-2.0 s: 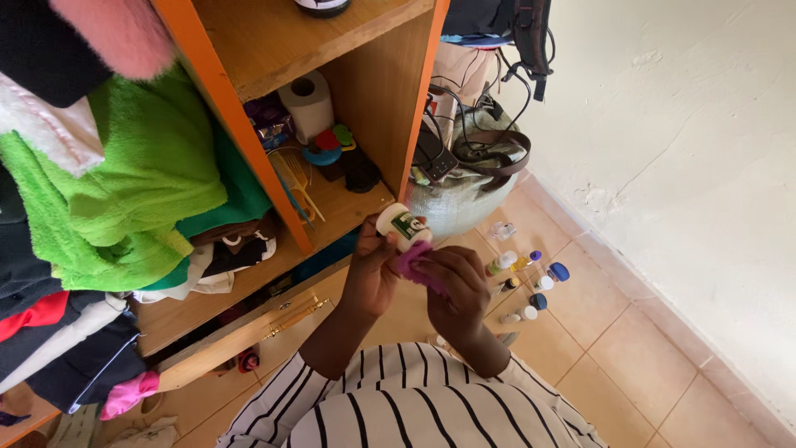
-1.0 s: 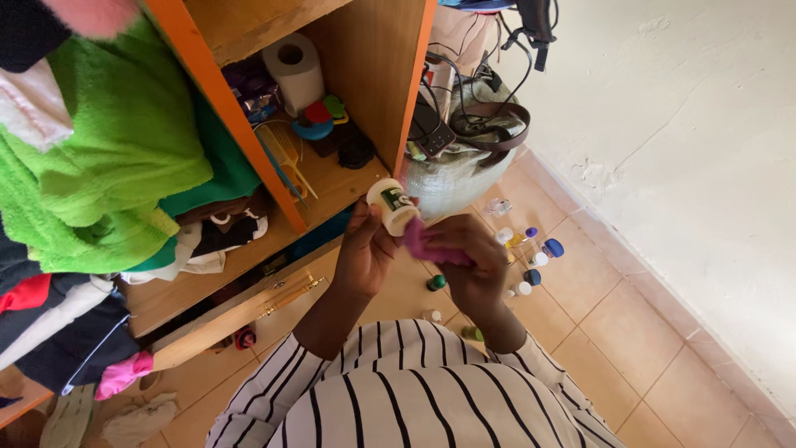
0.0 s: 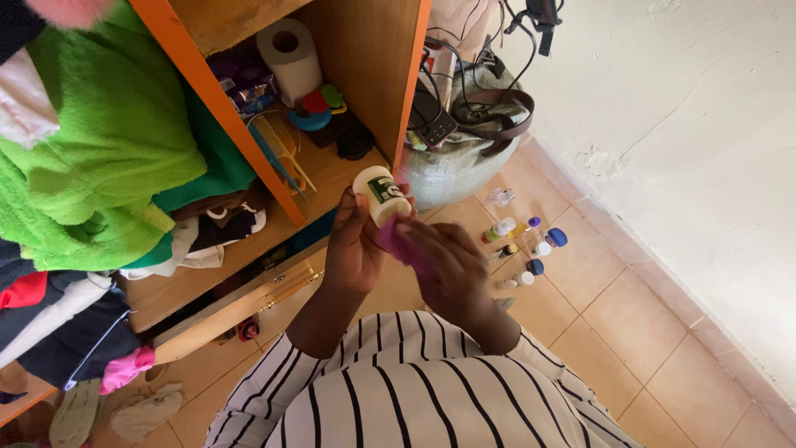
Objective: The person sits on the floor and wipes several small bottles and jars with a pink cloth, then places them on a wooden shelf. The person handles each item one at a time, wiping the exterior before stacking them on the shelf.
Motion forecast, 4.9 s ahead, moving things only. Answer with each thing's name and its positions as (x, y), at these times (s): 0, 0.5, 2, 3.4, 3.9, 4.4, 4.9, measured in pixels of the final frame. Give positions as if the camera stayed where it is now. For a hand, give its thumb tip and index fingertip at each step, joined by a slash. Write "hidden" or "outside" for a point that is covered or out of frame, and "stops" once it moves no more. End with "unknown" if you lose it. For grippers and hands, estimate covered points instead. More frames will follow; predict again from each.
small white jar with green label: (382, 195) (382, 196) (404, 218) (404, 223) (400, 221) (399, 231) (394, 231)
pink cloth: (403, 243) (397, 245) (423, 208) (420, 224) (418, 218) (411, 224) (413, 223)
left hand: (354, 197)/(371, 181) (357, 196)/(371, 181) (369, 207)/(402, 192) (387, 206)/(407, 199) (392, 209)/(406, 201) (377, 205)/(403, 203) (359, 200)/(399, 205)
right hand: (409, 252)/(401, 235) (411, 256)/(397, 231) (430, 221)/(429, 214) (410, 241)/(422, 218) (409, 243)/(409, 235) (408, 242)/(404, 237) (410, 241)/(406, 230)

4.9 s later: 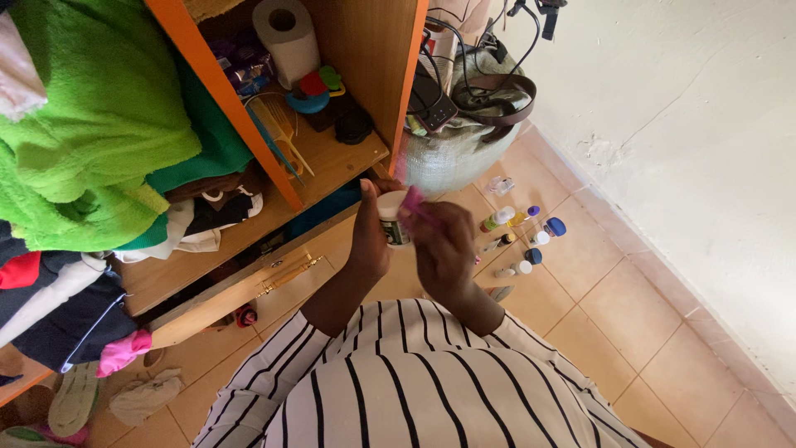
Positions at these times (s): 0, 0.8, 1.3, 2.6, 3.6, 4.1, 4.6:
small white jar with green label: (394, 217) (376, 195) (369, 183) (378, 188) (403, 215) (391, 214) (399, 207)
pink cloth: (414, 208) (398, 223) (395, 225) (389, 234) (422, 203) (404, 213) (395, 226)
left hand: (359, 184)/(399, 190) (362, 179)/(367, 172) (362, 186)/(369, 156) (360, 184)/(381, 163) (419, 229)/(415, 189) (417, 230)/(414, 182) (418, 228)/(414, 179)
right hand: (411, 226)/(407, 215) (401, 235)/(399, 219) (399, 236)/(398, 224) (392, 241)/(390, 231) (422, 220)/(416, 204) (411, 229)/(401, 216) (404, 233)/(400, 224)

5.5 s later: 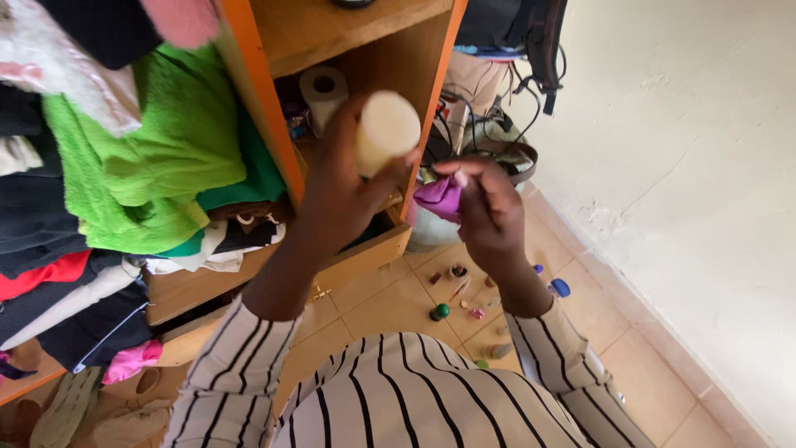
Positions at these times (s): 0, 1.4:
small white jar with green label: (387, 133) outside
pink cloth: (440, 198) (386, 69)
left hand: (409, 154)/(375, 104) outside
right hand: (462, 180)/(444, 170) (356, 17)/outside

